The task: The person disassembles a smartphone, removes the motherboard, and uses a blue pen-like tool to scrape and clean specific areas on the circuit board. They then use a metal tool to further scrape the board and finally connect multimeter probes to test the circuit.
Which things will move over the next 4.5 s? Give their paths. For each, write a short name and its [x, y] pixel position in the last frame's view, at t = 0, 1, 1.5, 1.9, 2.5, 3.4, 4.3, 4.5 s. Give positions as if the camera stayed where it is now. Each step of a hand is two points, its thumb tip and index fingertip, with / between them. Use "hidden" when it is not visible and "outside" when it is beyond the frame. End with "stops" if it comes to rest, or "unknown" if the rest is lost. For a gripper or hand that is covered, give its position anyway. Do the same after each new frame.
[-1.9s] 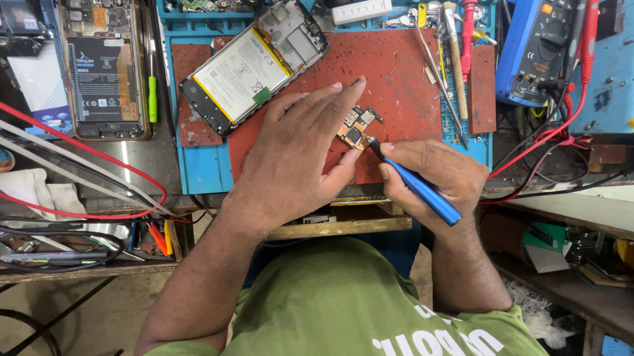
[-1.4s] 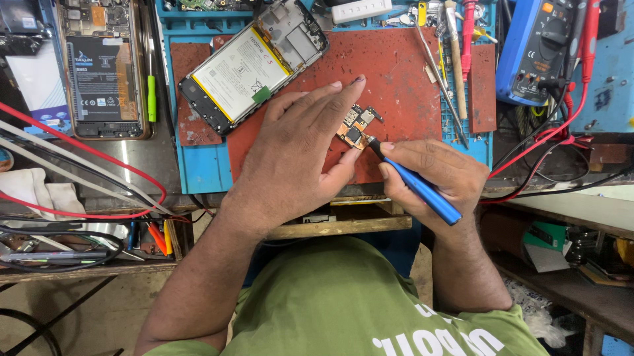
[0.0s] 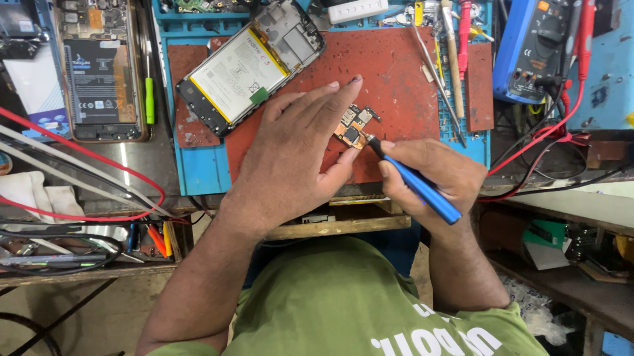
blue pen-shaped grinding tool: [414, 181] [412, 182] [413, 182] [413, 182] [413, 182] [437, 194] [416, 174] [415, 168]
right hand: [385, 163]/[391, 145] [381, 163]/[387, 142] [382, 164]/[387, 143] [382, 164]/[387, 143] [382, 164]/[387, 143] [412, 170]/[418, 153] [386, 154]/[398, 133] [384, 151]/[394, 129]

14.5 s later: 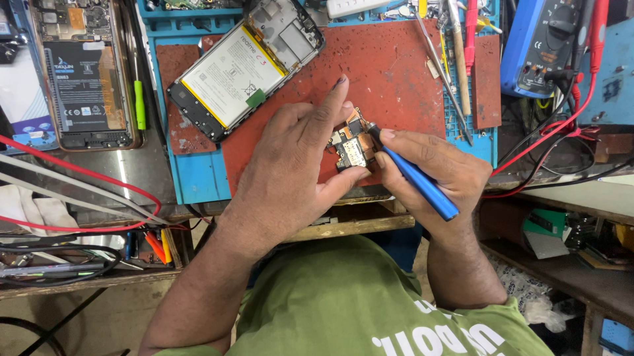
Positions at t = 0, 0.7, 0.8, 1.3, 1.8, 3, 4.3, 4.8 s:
blue pen-shaped grinding tool: [413, 173] [414, 173] [415, 175] [411, 174] [426, 183] [402, 145] [382, 135] [382, 135]
left hand: [364, 178]/[338, 78] [362, 177]/[339, 79] [362, 178]/[338, 79] [362, 179]/[338, 79] [368, 183]/[335, 76] [335, 136]/[331, 112] [327, 134]/[320, 109] [329, 132]/[321, 107]
right hand: [380, 157]/[389, 133] [384, 155]/[392, 134] [385, 156]/[395, 135] [380, 158]/[389, 135] [399, 163]/[409, 144] [395, 154]/[392, 126] [377, 135]/[376, 111] [378, 135]/[377, 111]

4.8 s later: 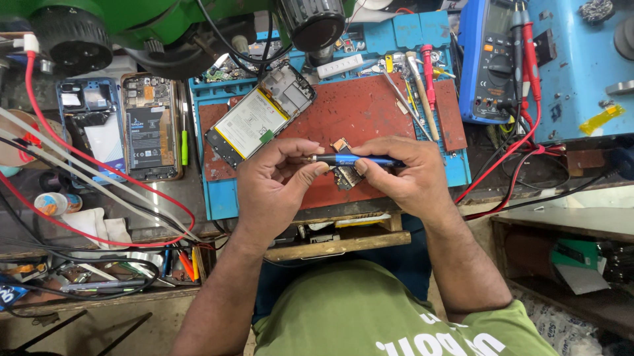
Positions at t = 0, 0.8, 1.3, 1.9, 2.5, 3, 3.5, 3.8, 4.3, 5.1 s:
blue pen-shaped grinding tool: [354, 160] [410, 104] [402, 110] [402, 110] [392, 111] [309, 195] [128, 116] [128, 103] [164, 134] [164, 134]
blue-handled flush cutters: hidden hidden hidden [429, 120] [298, 249] [363, 192] [397, 188] [393, 196] [360, 204] [415, 185]
left hand: [322, 166]/[314, 148] [359, 190]/[334, 119] [356, 189]/[336, 122] [357, 198]/[338, 144] [277, 224]/[305, 224] [330, 197]/[352, 176] [154, 144]/[144, 105] [153, 132]/[141, 104] [368, 222]/[360, 198] [348, 204]/[327, 122]
right hand: [359, 166]/[357, 149] [416, 88]/[430, 67] unknown

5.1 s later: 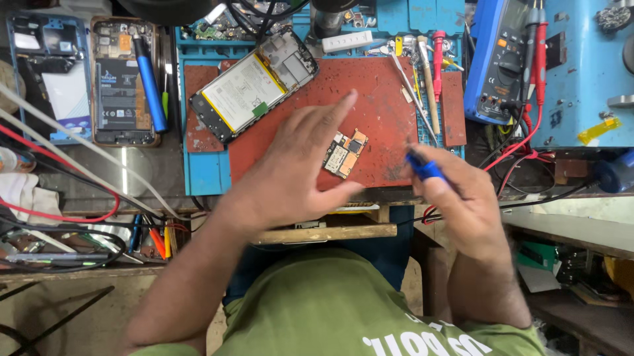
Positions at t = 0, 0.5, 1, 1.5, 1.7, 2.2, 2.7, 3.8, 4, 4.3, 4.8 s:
phone motherboard: [345, 153] [341, 156] [341, 157] [341, 156] [341, 156] [341, 157] [342, 158] [343, 158] [340, 143] [333, 123] [331, 126]
blue-handled flush cutters: [428, 172] [394, 156] [385, 156] [384, 153] [383, 152] [382, 151] [385, 149] [397, 156] [402, 152] [392, 138] [387, 135]
left hand: [353, 185]/[345, 90] [348, 175]/[344, 88] [348, 175]/[340, 90] [348, 175]/[339, 90] [348, 174]/[338, 90] [349, 175]/[339, 94] [350, 176]/[339, 96] [348, 175]/[340, 92] [355, 161]/[337, 77] [341, 130]/[346, 96] [339, 133]/[345, 103]
right hand: [421, 183]/[411, 144] [388, 171]/[384, 145] [378, 174]/[378, 144] [380, 173]/[378, 144] [381, 175]/[376, 145] [380, 172]/[377, 141] [383, 169]/[383, 141] [387, 166]/[391, 142] [390, 159]/[393, 135] [380, 145]/[386, 121] [376, 144]/[378, 120]

